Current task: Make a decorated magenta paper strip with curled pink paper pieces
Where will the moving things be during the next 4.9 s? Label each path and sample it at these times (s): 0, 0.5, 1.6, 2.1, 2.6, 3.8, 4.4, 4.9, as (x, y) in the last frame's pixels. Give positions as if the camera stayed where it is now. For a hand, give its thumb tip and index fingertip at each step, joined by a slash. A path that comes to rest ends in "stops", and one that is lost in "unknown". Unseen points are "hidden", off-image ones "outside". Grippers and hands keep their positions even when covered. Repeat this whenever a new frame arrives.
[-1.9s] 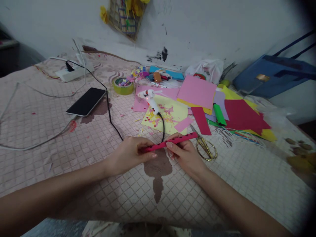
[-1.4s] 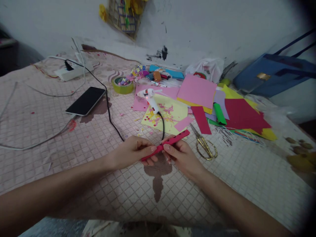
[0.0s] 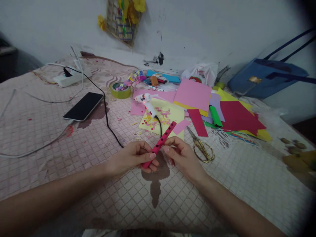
magenta paper tube with black dots: (159, 145) (161, 146) (149, 173) (153, 170) (153, 170) (153, 170) (149, 162) (152, 164)
left hand: (158, 156)/(153, 156) (159, 160)/(152, 158) (160, 159)/(159, 162) (152, 151)/(155, 150) (90, 125)/(88, 124) (154, 148)/(152, 146) (164, 149)/(158, 151) (169, 149)/(166, 152)
right hand: (166, 148)/(166, 147) (190, 128)/(189, 139) (169, 144)/(162, 146) (169, 140)/(166, 138) (169, 142)/(169, 141) (169, 141)/(167, 142) (174, 137)/(169, 143) (178, 137)/(169, 144)

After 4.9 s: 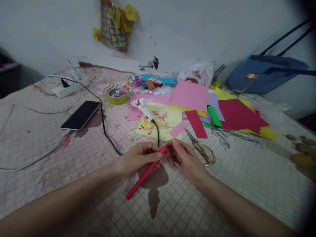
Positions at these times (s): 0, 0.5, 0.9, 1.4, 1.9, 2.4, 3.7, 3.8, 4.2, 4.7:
magenta paper tube with black dots: (147, 172) (149, 174) (145, 167) (141, 172) (139, 171) (138, 168) (137, 161) (137, 162) (138, 167) (141, 167)
gold-handled scissors: (200, 147) (200, 147) (200, 147) (199, 148) (202, 133) (179, 156) (193, 134) (194, 134) (195, 136) (195, 136)
short pink paper strip: (178, 129) (178, 129) (178, 129) (178, 129) (179, 135) (179, 142) stops
left hand: (164, 155)/(162, 158) (165, 160)/(161, 162) (161, 146)/(158, 151) (157, 144)/(160, 149) (154, 146)/(159, 149) (155, 149)/(159, 150) (157, 153)/(156, 150) (157, 153)/(156, 151) (162, 163)/(157, 156) (158, 152)/(158, 150)
right hand: (173, 141)/(165, 149) (176, 142)/(166, 150) (189, 136)/(193, 141) (197, 146)/(205, 150) (201, 139)/(200, 135) (175, 165)/(184, 160) (192, 139)/(197, 140) (194, 137)/(198, 134) (162, 149)/(161, 157) (168, 140)/(161, 146)

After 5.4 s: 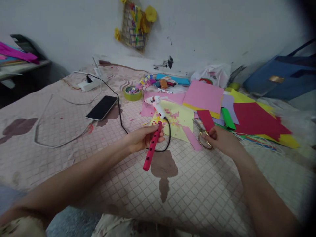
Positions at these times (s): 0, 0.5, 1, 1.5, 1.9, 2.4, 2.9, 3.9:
magenta paper tube with black dots: (153, 145) (157, 140) (163, 135) (162, 127) (160, 130) (157, 130) (155, 131) (154, 131)
left hand: (158, 127)/(162, 129) (155, 122)/(158, 121) (165, 133)/(166, 131) (170, 143)/(168, 140) (168, 138)/(167, 137) (169, 139)/(169, 139) (169, 139)/(169, 141) (168, 136)/(166, 142)
right hand: (203, 135)/(211, 137) (167, 155)/(165, 168) (167, 151)/(162, 164) (169, 152)/(172, 156) (172, 150)/(171, 154) (172, 149)/(172, 150) (170, 152)/(171, 150) (174, 150)/(172, 147)

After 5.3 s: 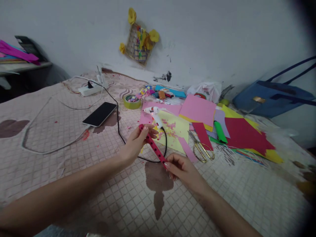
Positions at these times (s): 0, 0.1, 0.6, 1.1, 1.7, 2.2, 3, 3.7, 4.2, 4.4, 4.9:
magenta paper tube with black dots: (154, 145) (157, 153) (162, 166) (159, 169) (160, 161) (159, 162) (158, 165) (160, 157) (163, 150) (161, 149) (165, 149)
left hand: (149, 126)/(154, 128) (154, 132)/(159, 135) (162, 145)/(166, 141) (160, 138)/(161, 135) (164, 146)/(162, 147) (161, 143)/(164, 143) (158, 136)/(162, 140) (162, 147)/(165, 148) (165, 156)/(168, 154) (164, 154)/(166, 152) (166, 161)/(171, 159)
right hand: (166, 163)/(167, 167) (164, 166)/(165, 166) (159, 176)/(160, 176) (161, 170)/(158, 176) (159, 172)/(160, 177) (158, 174)/(156, 177) (156, 179)/(156, 182) (159, 174)/(157, 175) (161, 170)/(158, 172) (160, 172)/(159, 174) (176, 154)/(169, 160)

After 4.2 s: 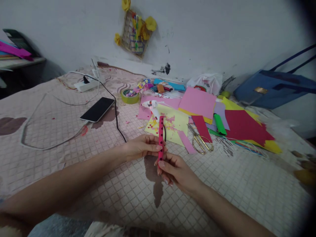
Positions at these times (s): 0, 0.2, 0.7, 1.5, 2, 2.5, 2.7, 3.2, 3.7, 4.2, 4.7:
magenta paper tube with black dots: (161, 143) (159, 142) (163, 141) (172, 151) (164, 162) (156, 156) (155, 155) (152, 149) (152, 137) (153, 138) (154, 137)
gold-handled scissors: (200, 140) (200, 140) (200, 140) (200, 140) (200, 140) (199, 139) (199, 139) (206, 128) (182, 152) (177, 151) (179, 150)
left hand: (163, 148)/(166, 147) (162, 146)/(164, 145) (164, 153)/(169, 151) (169, 171)/(173, 169) (168, 155)/(170, 163) (166, 146)/(165, 152) (165, 146)/(164, 153) (165, 145)/(165, 145) (160, 138)/(161, 135) stops
right hand: (159, 162)/(157, 164) (158, 164)/(157, 166) (174, 146)/(168, 152) (178, 141)/(176, 147) (175, 145)/(171, 147) (198, 141)/(206, 142) (198, 141)/(205, 144) (203, 134)/(202, 132) (174, 158)/(181, 156) (173, 157)/(179, 153) (173, 155)/(181, 155)

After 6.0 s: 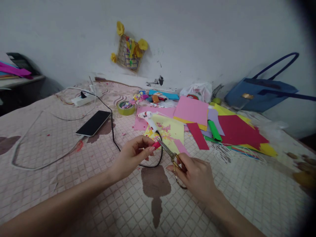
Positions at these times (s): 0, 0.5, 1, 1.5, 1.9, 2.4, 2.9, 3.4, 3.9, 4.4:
magenta paper tube with black dots: (152, 147) (152, 149) (152, 149) (153, 149) (153, 148) (143, 164) (149, 155) (159, 158) (153, 152) (150, 145)
gold-handled scissors: (175, 160) (176, 162) (177, 162) (177, 162) (184, 159) (180, 157) (168, 160) (173, 156) (177, 159) (175, 163)
left hand: (156, 149)/(155, 147) (156, 150)/(157, 147) (157, 151)/(157, 148) (157, 152)/(156, 148) (156, 151)/(156, 148) (157, 149)/(156, 151) (143, 137)/(147, 135) (158, 157)/(157, 135) (154, 156)/(162, 152) (152, 148)/(156, 145)
right hand: (169, 166)/(179, 165) (169, 168)/(179, 165) (170, 169)/(179, 166) (171, 168)/(181, 166) (175, 163)/(185, 169) (176, 159)/(176, 168) (161, 169)/(161, 169) (167, 164)/(164, 162) (172, 162)/(174, 168) (169, 170)/(175, 167)

